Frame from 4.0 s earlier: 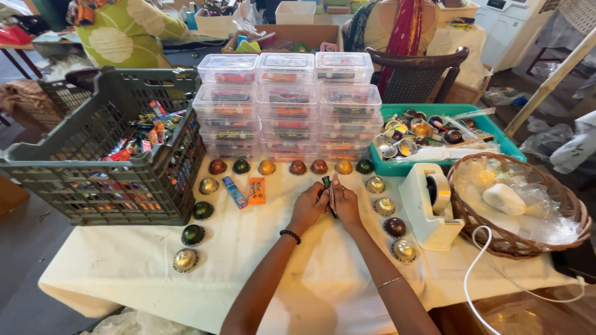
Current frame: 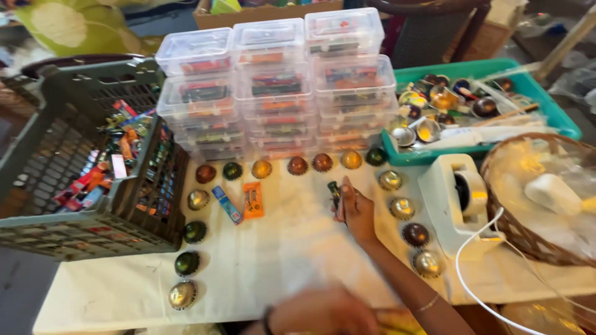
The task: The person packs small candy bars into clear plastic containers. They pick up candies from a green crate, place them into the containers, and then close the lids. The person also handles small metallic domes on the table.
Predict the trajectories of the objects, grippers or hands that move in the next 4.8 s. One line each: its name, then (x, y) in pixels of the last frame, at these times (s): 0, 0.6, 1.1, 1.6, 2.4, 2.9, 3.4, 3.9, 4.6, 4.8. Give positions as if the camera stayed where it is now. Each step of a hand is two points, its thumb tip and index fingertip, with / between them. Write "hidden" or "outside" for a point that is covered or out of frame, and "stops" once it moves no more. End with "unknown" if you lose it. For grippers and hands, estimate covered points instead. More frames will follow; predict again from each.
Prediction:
dark green and black candy wrapper: (335, 195) (316, 189) (315, 190) (316, 188) (318, 189) (319, 189) (320, 189) (315, 186) (324, 198) (322, 186)
small pink stapler: (341, 207) (324, 191) (326, 193) (324, 189) (325, 189) (326, 189) (327, 189) (333, 192) (337, 194) (336, 185)
left hand: (350, 298)/(350, 295) (316, 184)/(319, 183) (321, 186)/(313, 180) (322, 182)/(320, 186) (321, 183)/(319, 187) (321, 183)/(319, 186) (321, 184)/(320, 186) (322, 188)/(322, 186) (324, 201)/(332, 192) (328, 191)/(327, 183)
right hand: (348, 185)/(336, 202) (318, 200)/(327, 189) (319, 202)/(330, 184) (322, 199)/(331, 181) (321, 201)/(330, 182) (321, 202)/(330, 183) (322, 201)/(330, 184) (328, 186)/(335, 187) (333, 185)/(337, 190) (333, 179)/(337, 190)

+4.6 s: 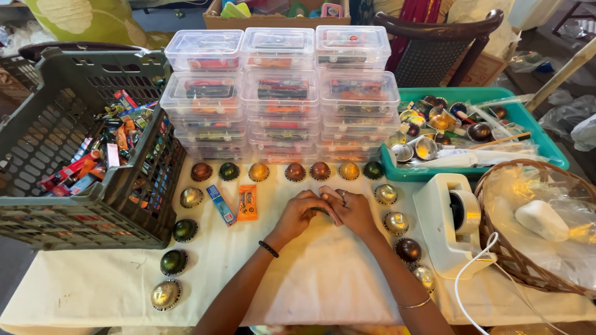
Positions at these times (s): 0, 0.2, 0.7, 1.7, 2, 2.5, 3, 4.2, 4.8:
dark green and black candy wrapper: (319, 210) (318, 198) (321, 208) (317, 206) (319, 208) (335, 210) (326, 210) stops
left hand: (318, 213)/(327, 204) (323, 203)/(323, 195) (324, 212)/(323, 205) (328, 213)/(324, 202) (327, 215)/(325, 205) (327, 219)/(331, 211) (331, 218)/(327, 206) (327, 210)/(327, 203) (324, 206)/(323, 203)
right hand: (329, 197)/(332, 203) (329, 191)/(333, 203) (331, 192)/(339, 205) (325, 195)/(334, 204) (329, 193)/(337, 203) stops

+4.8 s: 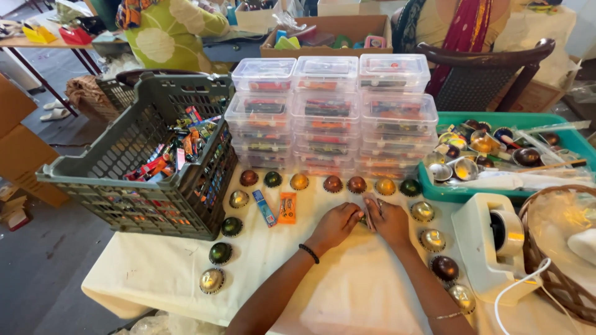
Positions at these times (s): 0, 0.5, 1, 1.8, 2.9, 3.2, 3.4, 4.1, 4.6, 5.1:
dark green and black candy wrapper: (362, 219) (360, 217) (359, 219) (357, 223) (378, 218) (375, 218) (373, 218) (365, 218) (338, 215) (354, 240)
small pink stapler: (370, 212) (370, 213) (371, 216) (367, 218) (389, 216) (385, 216) (383, 216) (371, 217) (376, 213) (354, 219)
left hand: (360, 213)/(359, 211) (359, 221)/(359, 215) (359, 226)/(361, 215) (342, 211)/(345, 188) (444, 204)/(455, 174) (416, 148)/(363, 125) (392, 177)/(383, 159) (361, 205)/(364, 209) (329, 194)/(353, 191) (358, 209)/(379, 214)
right hand: (367, 200)/(372, 217) (369, 200)/(374, 208) (368, 202)/(369, 220) (367, 204)/(370, 229) (397, 202)/(388, 207) (400, 199)/(392, 206) (399, 192)/(390, 209) (369, 200)/(375, 204) (377, 203)/(382, 197) (353, 203)/(349, 191)

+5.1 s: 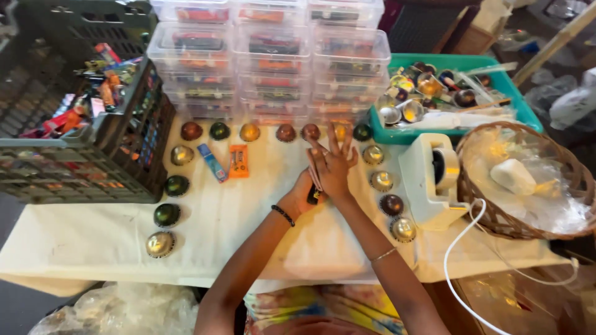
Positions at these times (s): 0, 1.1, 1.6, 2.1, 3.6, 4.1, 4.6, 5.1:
dark green and black candy wrapper: (315, 193) (317, 198) (321, 204) (319, 197) (326, 170) (333, 176) (333, 167) (334, 166)
small pink stapler: (315, 171) (304, 170) (309, 186) (308, 181) (335, 157) (338, 162) stops
left hand: (318, 161)/(339, 164) (307, 152)/(336, 149) (311, 154)/(342, 148) (304, 155)/(313, 139) (320, 165)/(329, 176) (329, 165)/(334, 176) (333, 171)/(330, 167) (330, 163)/(331, 178)
right hand: (313, 155)/(309, 142) (302, 153)/(302, 131) (308, 165)/(300, 147) (304, 163)/(317, 152) (341, 139)/(335, 149) (340, 141)/(329, 152) (349, 139)/(341, 154) (348, 139)/(343, 155)

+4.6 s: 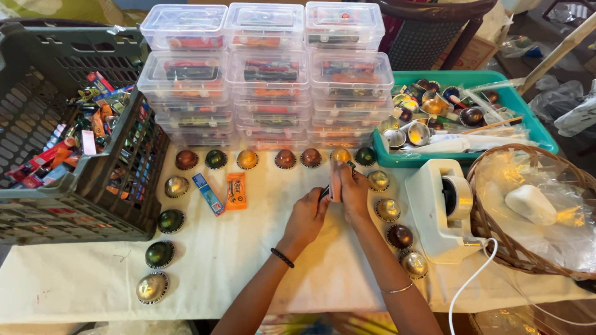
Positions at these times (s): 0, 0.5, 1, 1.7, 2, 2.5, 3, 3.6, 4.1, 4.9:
left hand: (327, 197)/(324, 192) (323, 189)/(324, 204) (317, 188)/(324, 203) (316, 183)/(326, 203) (328, 188)/(326, 190) (333, 200)/(324, 182) (329, 188)/(337, 200) (336, 200)/(333, 208) (334, 199)/(328, 184) (336, 195)/(323, 187)

